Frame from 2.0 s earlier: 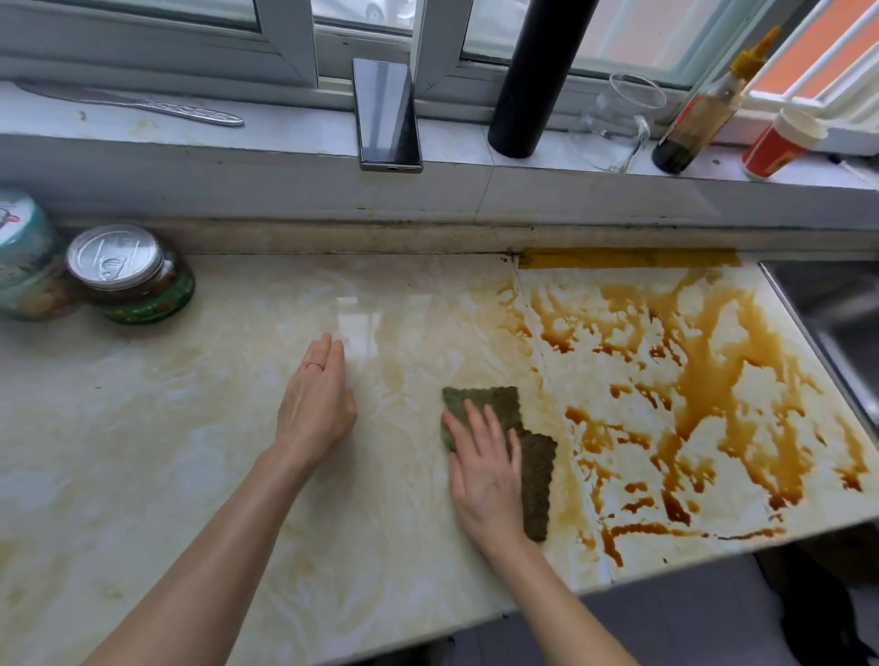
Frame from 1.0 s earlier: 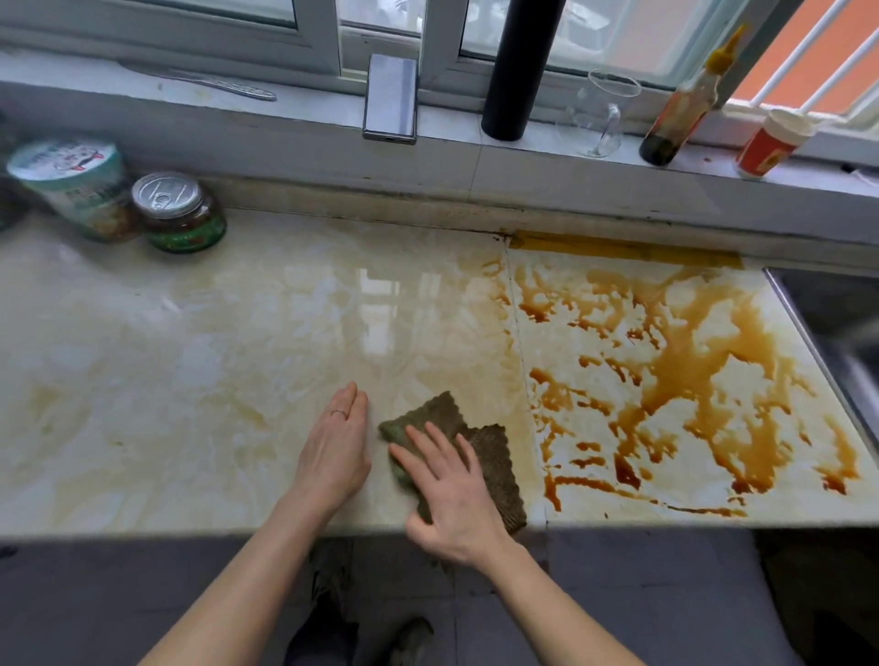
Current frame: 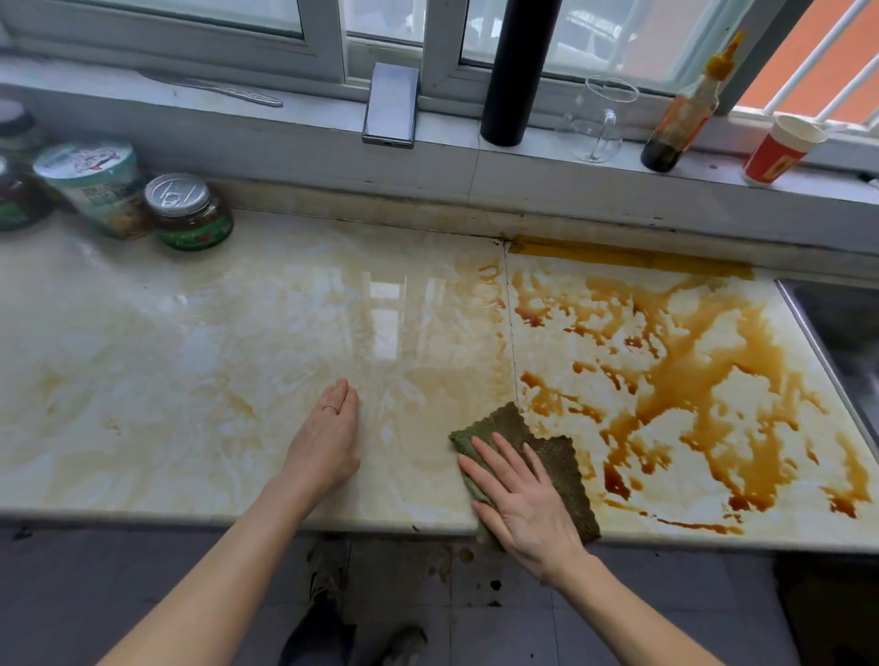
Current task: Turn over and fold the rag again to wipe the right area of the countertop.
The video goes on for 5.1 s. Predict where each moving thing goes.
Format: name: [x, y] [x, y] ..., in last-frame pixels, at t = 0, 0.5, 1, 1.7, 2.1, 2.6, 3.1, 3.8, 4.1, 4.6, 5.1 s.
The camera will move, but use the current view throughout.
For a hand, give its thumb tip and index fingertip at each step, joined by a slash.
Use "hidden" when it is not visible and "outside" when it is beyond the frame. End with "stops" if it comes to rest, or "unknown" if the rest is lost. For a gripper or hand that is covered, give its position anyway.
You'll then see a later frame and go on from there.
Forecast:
olive green rag: [525, 474] [506, 439] [486, 417] [496, 355] [476, 324] [476, 292] [499, 282] [503, 310] [503, 323] [500, 321] [542, 386]
left hand: [345, 428]/[348, 371] [348, 433]/[349, 374] [348, 430]/[349, 374] [379, 358]/[389, 327] [396, 320]/[408, 284] [424, 284]/[426, 251] [412, 291]/[424, 250] stops
right hand: [474, 499]/[463, 454] [455, 459]/[447, 416] [431, 417]/[436, 378] [459, 343]/[460, 312] [438, 316]/[446, 282] [437, 279]/[442, 254] [466, 268]/[480, 248] [468, 292]/[487, 269] [467, 306]/[485, 281] [462, 302]/[475, 276] [506, 363]/[520, 339]

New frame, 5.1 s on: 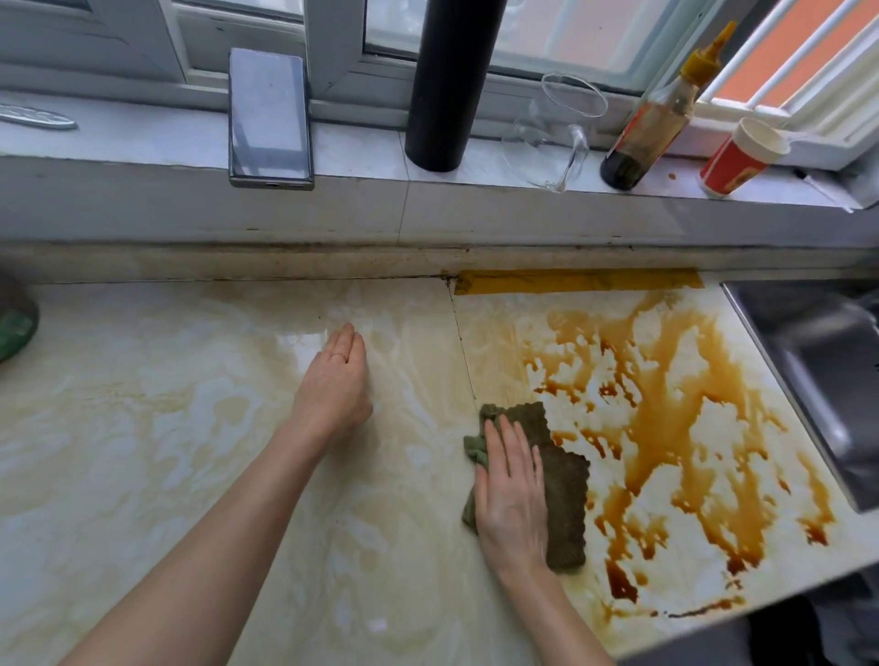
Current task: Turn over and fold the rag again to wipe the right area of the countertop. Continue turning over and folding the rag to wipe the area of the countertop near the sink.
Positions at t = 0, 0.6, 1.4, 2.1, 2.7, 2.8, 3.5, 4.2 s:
olive green rag: [529, 488] [526, 534] [522, 501] [492, 510] [506, 514] [504, 512] [511, 515] [506, 507]
left hand: [348, 381]/[352, 321] [373, 433]/[388, 369] [496, 493]/[505, 464] [478, 450]/[510, 432] [535, 440]/[525, 418] [492, 425]/[474, 407] [466, 457]/[466, 455] [424, 447]/[412, 434]
right hand: [480, 462]/[490, 422] [471, 536]/[464, 483] [590, 469]/[562, 442] [514, 526]/[511, 505] [537, 478]/[529, 462] [545, 509]/[536, 505] [578, 522]/[544, 521] [590, 539]/[571, 563]

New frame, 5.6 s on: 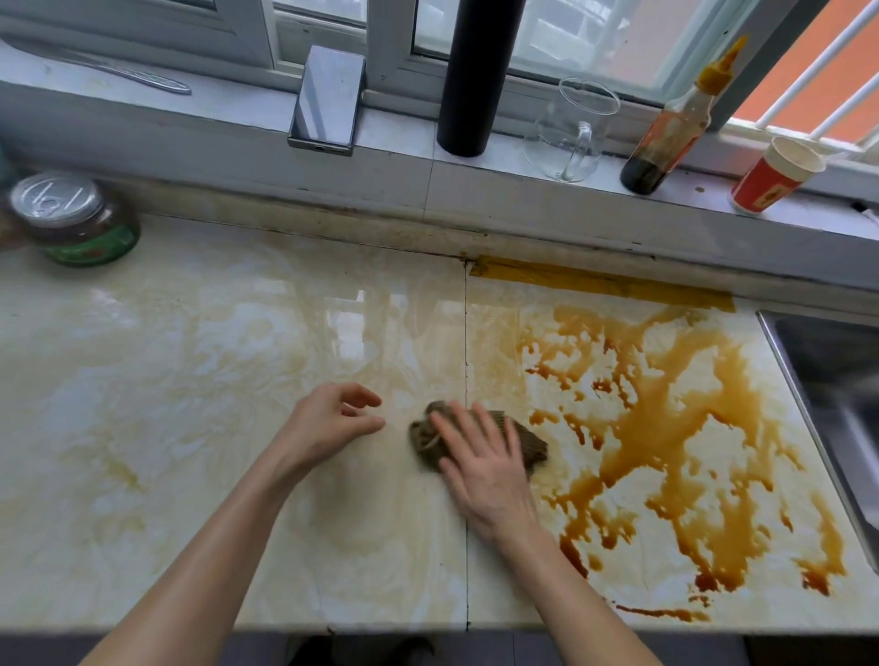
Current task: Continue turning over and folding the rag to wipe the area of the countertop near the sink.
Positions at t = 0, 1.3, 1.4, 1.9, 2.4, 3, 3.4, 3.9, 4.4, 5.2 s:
olive green rag: [475, 442] [471, 459] [511, 447] [493, 504] [531, 530] [582, 562] [594, 561] [566, 519] [545, 470] [532, 405]
left hand: [383, 422]/[383, 403] [374, 401]/[387, 390] [384, 410]/[398, 397] [402, 445]/[417, 419] [400, 471]/[417, 423] [401, 472]/[416, 424] [403, 470]/[419, 424] [402, 474]/[418, 423] [409, 464]/[424, 423] [434, 390]/[444, 369]
right hand: [443, 457]/[439, 408] [445, 463]/[435, 419] [482, 436]/[482, 393] [464, 500]/[456, 452] [504, 545]/[485, 500] [548, 590]/[525, 541] [561, 583]/[540, 538] [537, 528]/[517, 486] [512, 468]/[502, 427] [505, 392]/[511, 352]

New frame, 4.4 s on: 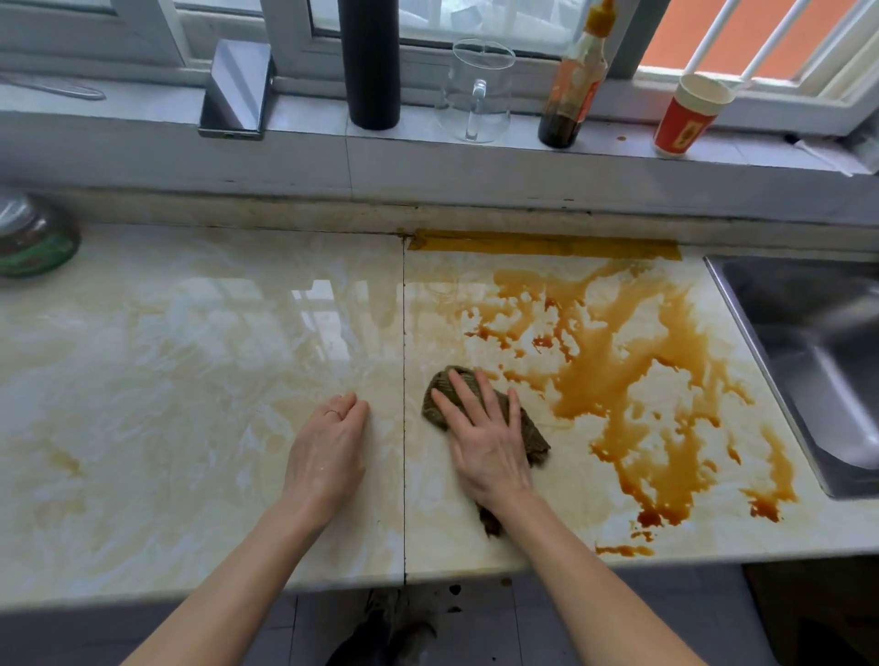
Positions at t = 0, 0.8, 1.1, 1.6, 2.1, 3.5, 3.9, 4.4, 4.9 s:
olive green rag: [483, 426] [469, 365] [482, 333] [453, 291] [494, 292] [557, 374] [571, 400] [572, 424] [592, 446]
left hand: [344, 430]/[359, 391] [368, 359]/[379, 339] [390, 332]/[397, 308] [385, 318]/[393, 287] [404, 311]/[413, 271] [407, 322]/[415, 278] [406, 321]/[416, 280] [422, 353]/[435, 299] [488, 412]/[494, 361]
right hand: [452, 427]/[439, 389] [442, 356]/[446, 317] [457, 315]/[468, 282] [427, 277]/[430, 246] [470, 272]/[479, 244] [535, 349]/[542, 319] [542, 377]/[545, 345] [546, 397]/[547, 362] [558, 422]/[557, 382]

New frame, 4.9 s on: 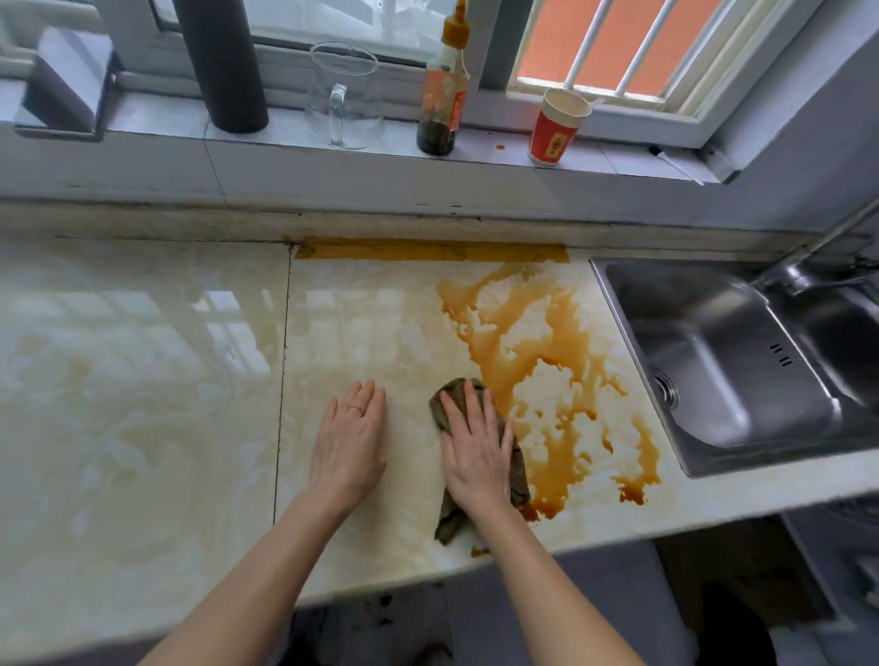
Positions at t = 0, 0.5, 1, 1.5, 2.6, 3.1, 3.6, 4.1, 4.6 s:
olive green rag: [477, 450] [481, 484] [499, 516] [554, 505] [571, 453] [558, 435] [526, 407] [501, 385] [489, 364]
left hand: [371, 426]/[377, 372] [379, 482]/[378, 421] [393, 491]/[389, 434] [417, 480]/[417, 428] [434, 478]/[431, 419] [436, 474]/[432, 419] [429, 421]/[428, 396] [418, 374]/[418, 350] [414, 364]/[409, 334]
right hand: [445, 429]/[444, 389] [455, 493]/[420, 465] [482, 547]/[444, 533] [529, 547]/[497, 506] [543, 452]/[519, 417] [525, 427]/[509, 390] [505, 400]/[485, 369] [478, 384]/[457, 349] [469, 354]/[452, 324]

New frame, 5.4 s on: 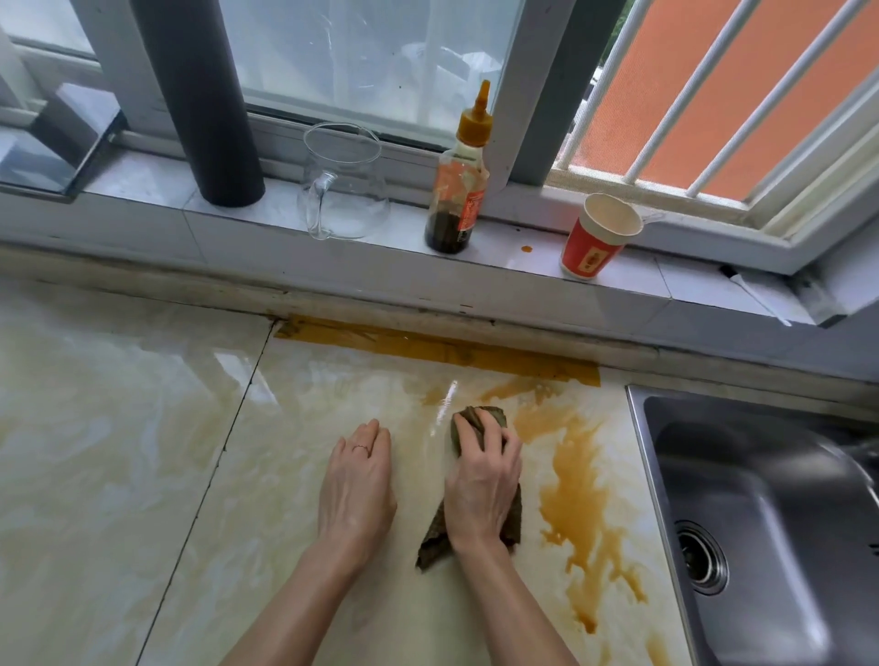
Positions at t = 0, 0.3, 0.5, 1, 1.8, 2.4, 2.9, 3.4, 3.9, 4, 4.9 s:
olive green rag: [478, 483] [460, 437] [517, 454] [520, 440] [558, 442] [576, 467] [601, 475] [625, 513] [602, 506] [588, 541] [584, 524]
left hand: [371, 457]/[382, 408] [364, 456]/[383, 417] [360, 453]/[382, 429] [409, 444]/[424, 409] [462, 428]/[482, 383] [472, 427]/[481, 385] [472, 431]/[480, 387] stops
right hand: [466, 459]/[462, 422] [445, 416]/[439, 377] [506, 434]/[510, 395] [499, 428]/[504, 377] [534, 419]/[541, 388] [557, 446]/[564, 406] [595, 454]/[594, 413] [613, 499]/[594, 450] [590, 501]/[553, 462] [580, 553]/[535, 523] [578, 522]/[534, 492]

